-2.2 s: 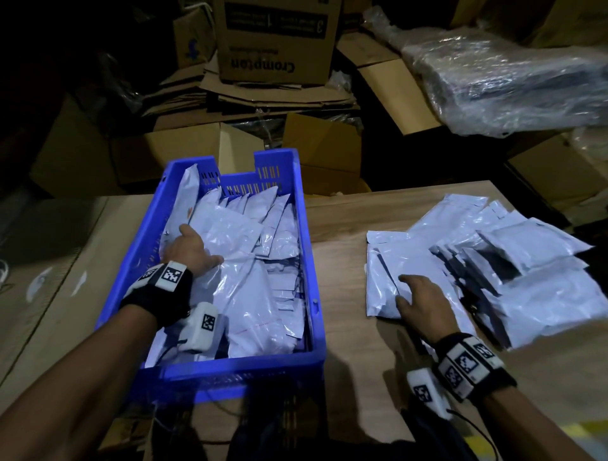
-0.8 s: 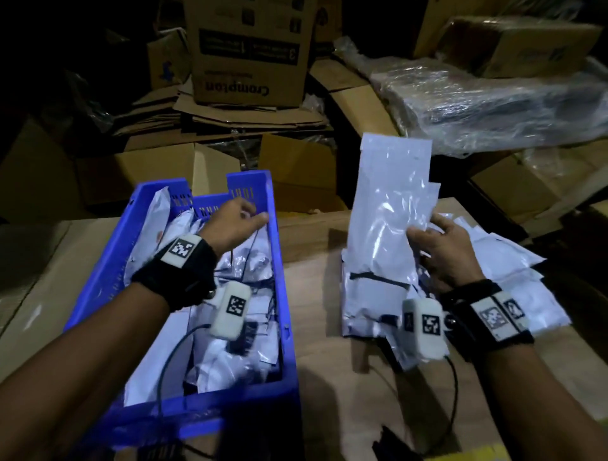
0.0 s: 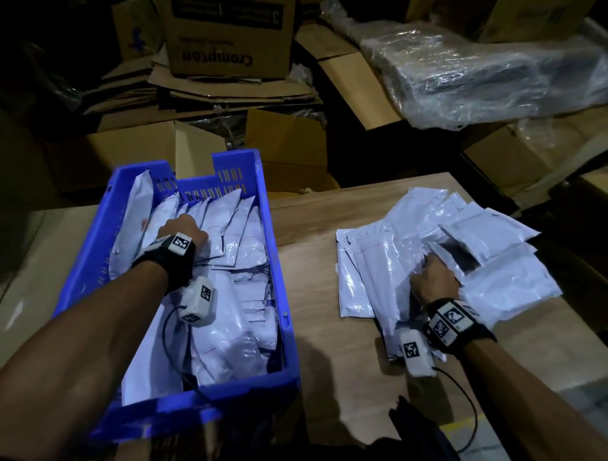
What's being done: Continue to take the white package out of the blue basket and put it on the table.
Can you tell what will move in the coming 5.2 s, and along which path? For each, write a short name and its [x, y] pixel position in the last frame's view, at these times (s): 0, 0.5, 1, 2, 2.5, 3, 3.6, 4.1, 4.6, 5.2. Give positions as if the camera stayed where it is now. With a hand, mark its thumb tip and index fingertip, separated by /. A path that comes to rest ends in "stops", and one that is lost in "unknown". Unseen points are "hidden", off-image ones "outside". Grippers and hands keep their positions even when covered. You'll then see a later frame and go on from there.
white package with orange sticker: [195, 233] [197, 184] [289, 187] [362, 282] [339, 305] [339, 305] [339, 305] [339, 305] hidden hidden
white package with orange sticker: [132, 221] [132, 221] [132, 221] [141, 205] [228, 184] [342, 221] [370, 269] [330, 280] stops
white package: hidden hidden [148, 232] [148, 232] [148, 232] [148, 232] [167, 219] [179, 203] [307, 192] [383, 223]
left hand: [201, 235]/[187, 212] [178, 188]/[180, 197] [252, 217]/[260, 204] [140, 220]/[125, 221] [213, 208]/[218, 200] [283, 224]/[284, 226] [172, 249]/[148, 228] [161, 229]/[155, 228] [247, 228]/[255, 209] [247, 219]/[238, 214]
right hand: [421, 274]/[424, 271] [345, 252]/[343, 234] [310, 214]/[314, 190] [348, 302]/[352, 298] [315, 237]/[315, 221] [353, 232]/[357, 216] [374, 274]/[391, 259] [354, 259]/[363, 235] [315, 215]/[317, 210] [398, 224]/[400, 227]

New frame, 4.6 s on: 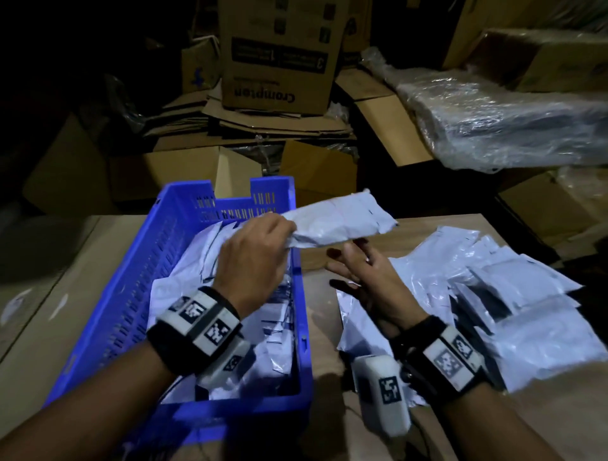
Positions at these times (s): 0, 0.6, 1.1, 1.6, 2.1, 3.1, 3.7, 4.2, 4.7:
white package: [337, 221] [409, 258] [391, 308] [382, 314] stops
white package: hidden hidden [203, 245] [207, 247] [210, 209] [418, 300] [427, 320] [427, 313] [427, 313]
bunch of white packages: hidden hidden [173, 350] [173, 350] [173, 350] [173, 350] [188, 338] [231, 295] [242, 268]
left hand: [276, 250]/[286, 233] [276, 241]/[268, 235] [199, 253]/[191, 254] [214, 256]/[194, 263] [198, 210]/[197, 212] [212, 280]/[211, 264] [185, 289]/[178, 285] [222, 230]/[210, 227] [244, 193]/[227, 194]
right hand: [343, 243]/[344, 239] [424, 260]/[427, 263] [410, 307]/[424, 299] [402, 298]/[414, 292] [360, 283]/[364, 259] [436, 301]/[432, 300] [452, 318]/[456, 305] [372, 288]/[373, 267] [262, 270]/[266, 233]

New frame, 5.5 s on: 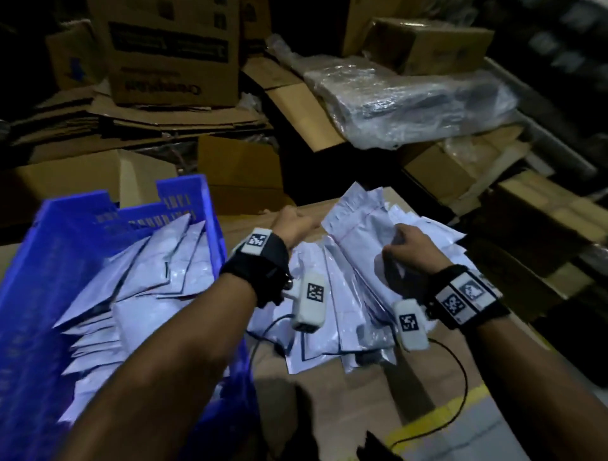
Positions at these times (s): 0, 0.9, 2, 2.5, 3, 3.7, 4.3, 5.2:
white package with orange sticker: [271, 314] [271, 314] [271, 314] [273, 243] [291, 219] [288, 221] stops
bunch of white packages: [372, 247] [366, 278] [327, 253] [330, 253] [330, 241] [332, 241] stops
white package: [103, 280] [103, 280] [103, 280] [103, 280] [103, 280] [103, 280] [103, 280] [118, 264]
stack of white packages: [442, 242] [442, 242] [442, 242] [423, 252] [418, 253] [414, 255] [422, 257] [422, 257]
left hand: [320, 220]/[312, 222] [331, 262]/[294, 270] [324, 259]/[288, 235] [325, 263]/[292, 232] [326, 247]/[308, 215] [323, 231]/[303, 212] [273, 228]/[259, 219] [93, 273]/[85, 274]
right hand: [384, 254]/[395, 248] [363, 333]/[383, 300] [373, 260]/[380, 249] [404, 253]/[431, 240] [398, 256]/[421, 244] [408, 255]/[428, 246] [304, 263]/[302, 248] [208, 294]/[208, 256]

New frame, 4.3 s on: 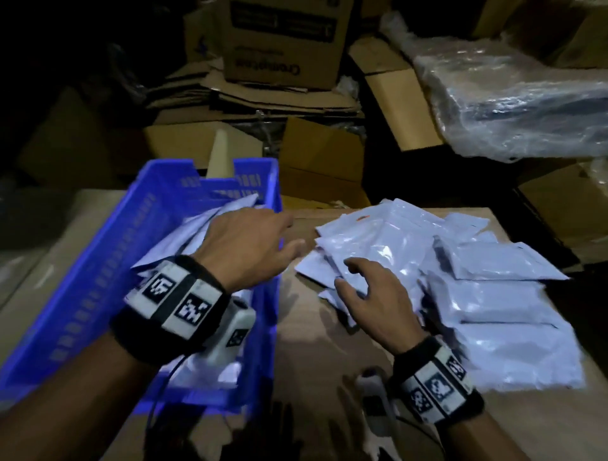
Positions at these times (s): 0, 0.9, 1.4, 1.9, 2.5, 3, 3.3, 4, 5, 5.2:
white package: [171, 245] [191, 227] [191, 230] [212, 195] [353, 294] [373, 372] [364, 374] [239, 414] stops
white package: [218, 228] [218, 228] [218, 228] [218, 224] [218, 218] [224, 223] [209, 218] [265, 224] [374, 341] [370, 340]
white package: hidden [242, 236] [242, 236] [242, 236] [242, 236] [242, 236] [242, 236] hidden [230, 231] [220, 216]
left hand: [316, 237]/[306, 223] [166, 231]/[162, 230] [180, 246]/[176, 243] [189, 203]/[187, 178] [219, 221]/[218, 217] [223, 231]/[198, 223] [206, 225]/[200, 227] [234, 266]/[243, 222] [231, 237]/[218, 239] [215, 224]/[206, 228]
right hand: [345, 280]/[350, 261] [244, 282]/[256, 244] [244, 279]/[261, 243] [238, 259]/[260, 240] [380, 286]/[380, 279] [395, 380]/[401, 366] [361, 358]/[384, 346] [276, 260]/[300, 229] [377, 372]/[381, 373] [378, 361]/[393, 360]

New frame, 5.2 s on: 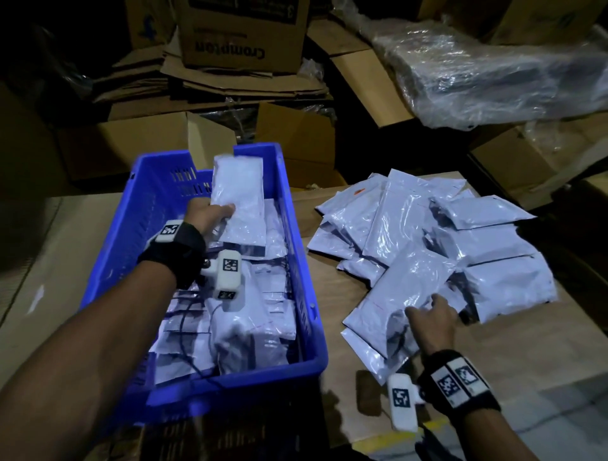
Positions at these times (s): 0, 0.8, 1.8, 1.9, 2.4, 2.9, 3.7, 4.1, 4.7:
white package: [401, 295] [384, 312] hidden hidden hidden hidden hidden hidden hidden
white package: [237, 202] [384, 204] [341, 290] stops
white package: [275, 231] hidden [260, 215] [256, 208] [285, 172] [362, 217] [379, 269] [374, 260] [374, 260]
white package: [242, 323] [242, 323] [242, 323] [242, 323] hidden hidden [233, 293] [270, 216] [378, 225]
left hand: [233, 211]/[227, 216] [320, 224]/[329, 191] [266, 228]/[251, 217] [261, 225]/[250, 217] [271, 190]/[273, 178] [289, 233]/[283, 231] [239, 281]/[215, 282] [260, 181]/[252, 185] [292, 176]/[287, 197]
right hand: [410, 311]/[420, 308] [385, 222]/[394, 205] [362, 282]/[368, 269] [358, 274]/[362, 260] [336, 211]/[333, 201] [372, 235]/[372, 228] [394, 269]/[404, 250] [362, 244]/[361, 230] [386, 234]/[393, 212]

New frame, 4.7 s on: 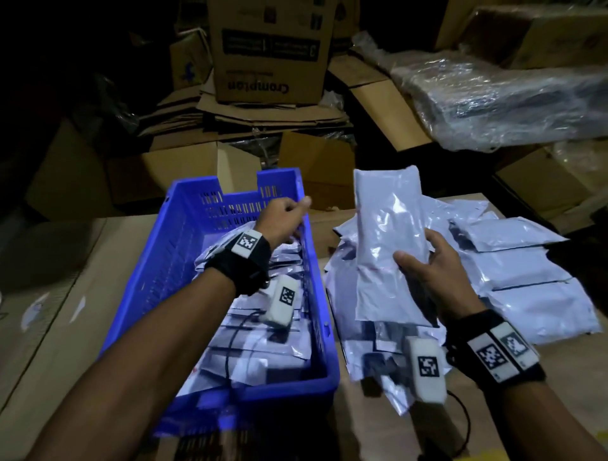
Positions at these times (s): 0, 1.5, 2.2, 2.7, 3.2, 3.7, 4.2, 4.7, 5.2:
white package: [391, 245] [437, 267] [437, 267] [437, 267] hidden hidden hidden hidden hidden
white package: [220, 247] [243, 228] [256, 218] [357, 236] [436, 255] [441, 259] stops
white package: hidden [262, 240] [262, 240] [262, 240] [262, 240] [262, 240] [273, 234] [252, 221] [363, 221]
left hand: [309, 198]/[304, 218] [237, 237]/[227, 246] [254, 218]/[235, 200] [329, 241]/[325, 206] [248, 254]/[244, 243] [256, 237]/[252, 235] [267, 252]/[258, 252] [264, 235]/[240, 226] [339, 221]/[326, 212]
right hand: [400, 254]/[407, 233] [312, 275]/[315, 248] [312, 273]/[318, 245] [357, 258]/[364, 232] [455, 268]/[450, 258] [360, 274]/[363, 250] [310, 287]/[307, 257] [311, 284]/[306, 253] [354, 256]/[361, 227]

